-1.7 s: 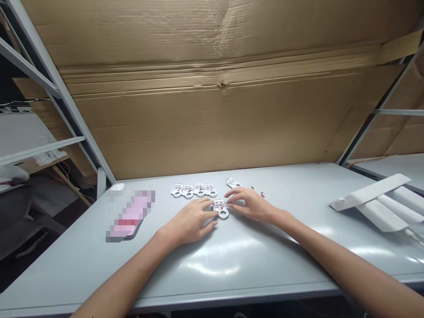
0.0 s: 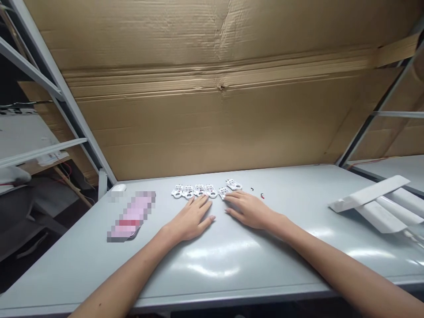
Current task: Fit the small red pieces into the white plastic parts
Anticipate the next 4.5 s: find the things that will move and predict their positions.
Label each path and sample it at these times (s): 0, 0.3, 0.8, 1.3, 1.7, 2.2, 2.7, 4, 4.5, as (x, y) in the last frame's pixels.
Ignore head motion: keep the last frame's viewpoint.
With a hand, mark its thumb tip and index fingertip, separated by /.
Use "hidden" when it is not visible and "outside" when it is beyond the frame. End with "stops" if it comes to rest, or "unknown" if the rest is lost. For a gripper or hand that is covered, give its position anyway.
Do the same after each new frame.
white plastic part with ring: (233, 185) (233, 185) (232, 184) (240, 193) (240, 193) (219, 209) stops
small red piece: (262, 195) (262, 195) (262, 195) (262, 195) (262, 195) (262, 195) (261, 194) (228, 192) (225, 195)
left hand: (215, 218)/(215, 205) (215, 218)/(215, 205) (216, 220)/(219, 210) (217, 221)/(221, 215) (217, 221)/(219, 215) (211, 214)/(213, 208) (213, 218)/(218, 205) (213, 219)/(220, 209) (215, 221)/(223, 217)
right hand: (226, 209)/(223, 206) (221, 210)/(218, 197) (231, 195)/(225, 187) (236, 196)/(235, 196) (238, 199)/(236, 194) (224, 208)/(217, 199) (264, 196)/(263, 197) (229, 193)/(226, 192) (226, 198)/(223, 200)

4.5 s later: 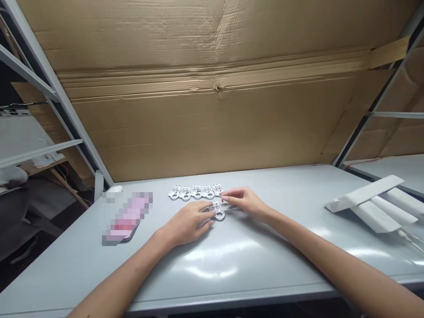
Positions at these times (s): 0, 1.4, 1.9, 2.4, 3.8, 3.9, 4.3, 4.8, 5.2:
white plastic part with ring: (218, 211) (218, 211) (218, 211) (218, 211) (217, 211) (217, 211) (217, 210) (220, 212) (233, 191)
small red piece: (221, 196) (216, 203) (220, 195) (225, 191) (215, 206) (215, 207) hidden hidden hidden
left hand: (212, 222)/(220, 218) (212, 223)/(220, 221) (212, 225)/(219, 218) (212, 225)/(218, 218) (211, 223)/(218, 216) (211, 224)/(219, 217) (211, 223)/(218, 216) (208, 215)/(213, 214) (206, 213)/(209, 213)
right hand: (222, 199)/(219, 201) (218, 204)/(216, 207) (221, 195)/(221, 203) (225, 191)/(226, 197) (220, 206)/(216, 209) (220, 207)/(216, 210) (222, 210)/(216, 214) (224, 220)/(220, 215) (236, 197)/(232, 195)

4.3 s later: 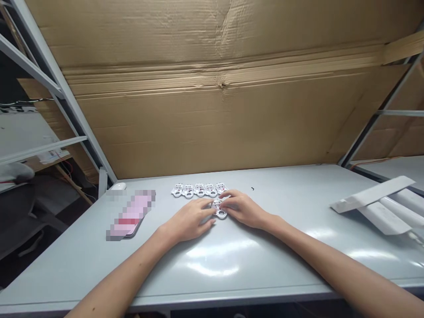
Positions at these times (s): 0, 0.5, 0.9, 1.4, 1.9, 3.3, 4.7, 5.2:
white plastic part with ring: (220, 208) (223, 209) (237, 189) (232, 187) (232, 186) (233, 185) (238, 185) (238, 185)
left hand: (214, 221)/(221, 214) (211, 212)/(216, 212) (209, 211)/(212, 211) (197, 200)/(199, 192) (193, 200)/(190, 192) (207, 204)/(204, 195) (211, 209)/(211, 198) (200, 203)/(204, 194)
right hand: (225, 208)/(219, 212) (227, 218)/(223, 213) (239, 196)/(235, 194) (233, 199)/(226, 191) (227, 206)/(222, 197) (226, 204)/(224, 192) (220, 212)/(216, 193) (222, 211)/(219, 193)

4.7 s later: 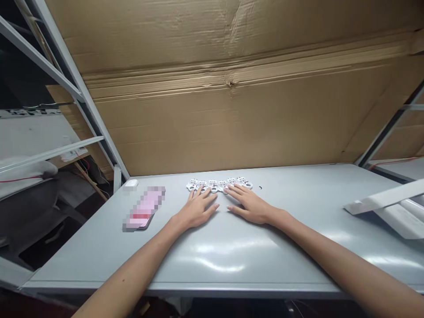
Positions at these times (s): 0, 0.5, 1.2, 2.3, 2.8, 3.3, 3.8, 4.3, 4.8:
white plastic part with ring: (191, 185) (193, 184) (192, 185) (191, 185) (191, 192) (194, 195) (223, 205) stops
small red piece: hidden hidden hidden hidden hidden hidden hidden (227, 200) (229, 191)
left hand: (218, 205)/(218, 196) (208, 200)/(211, 191) (210, 204)/(212, 197) (197, 198)/(194, 196) (194, 197)/(192, 189) (198, 200)/(195, 195) (230, 214)/(225, 203) stops
right hand: (228, 209)/(223, 190) (229, 208)/(226, 191) (230, 208)/(227, 193) (230, 208)/(229, 193) (229, 208)/(229, 193) (230, 207)/(229, 193) (230, 206)/(223, 202) (229, 204)/(227, 207) (233, 191)/(233, 197)

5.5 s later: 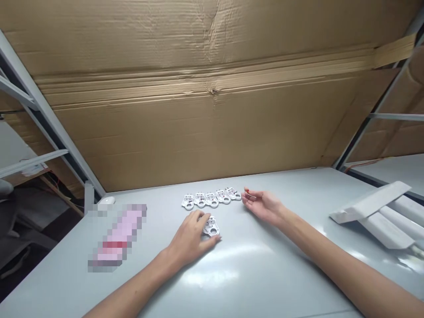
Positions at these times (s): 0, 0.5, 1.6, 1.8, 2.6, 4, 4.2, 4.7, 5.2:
white plastic part with ring: (211, 227) (211, 228) (174, 203) stops
white plastic part with ring: (188, 201) (188, 201) (188, 201) (188, 201) (209, 230) (210, 232) (210, 232) (199, 225) (188, 210)
small red piece: (246, 193) (251, 185) (252, 197) stops
small red piece: hidden hidden hidden hidden hidden (233, 202) (233, 200) (257, 189) (254, 197)
left hand: (217, 236)/(214, 221) (218, 236)/(214, 222) (176, 208)/(175, 197) (182, 208)/(181, 195) (217, 242)/(215, 217) (215, 243)/(214, 222) (216, 243)/(214, 222) (203, 233)/(203, 217) (193, 214)/(190, 202)
right hand: (246, 194)/(245, 189) (255, 188)/(251, 183) (222, 230)/(215, 222) (222, 229)/(214, 224) (222, 226)/(213, 223) (236, 202)/(227, 199) (236, 196)/(231, 197) (260, 191)/(257, 193) (228, 219)/(219, 213)

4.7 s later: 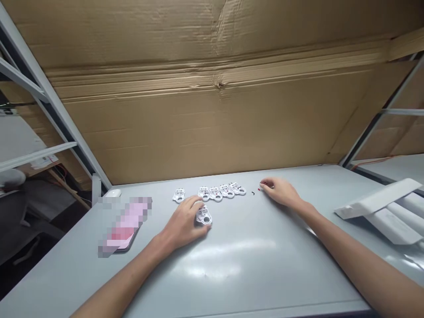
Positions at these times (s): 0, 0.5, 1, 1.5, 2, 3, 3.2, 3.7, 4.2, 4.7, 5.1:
white plastic part with ring: (204, 216) (192, 202) (191, 197) stops
white plastic part with ring: (204, 193) (204, 193) (204, 193) (206, 203) (212, 210) (220, 222) stops
small red piece: hidden hidden hidden hidden hidden (220, 215) (229, 200) (237, 194) (235, 196) (252, 179) (257, 189)
left hand: (207, 224)/(208, 209) (197, 206)/(194, 195) (196, 203)/(196, 190) (213, 223)/(218, 213) (209, 218)/(208, 206) (216, 229)/(218, 221) (215, 228)/(218, 218) (215, 228)/(218, 216) stops
right hand: (264, 186)/(261, 188) (232, 211)/(223, 206) (226, 222)/(215, 218) (226, 226)/(215, 218) (227, 226)/(215, 212) (224, 216)/(218, 219) (231, 199)/(227, 202) (237, 198)/(233, 190) (239, 195)/(232, 191) (253, 181)/(246, 181) (260, 192)/(254, 183)

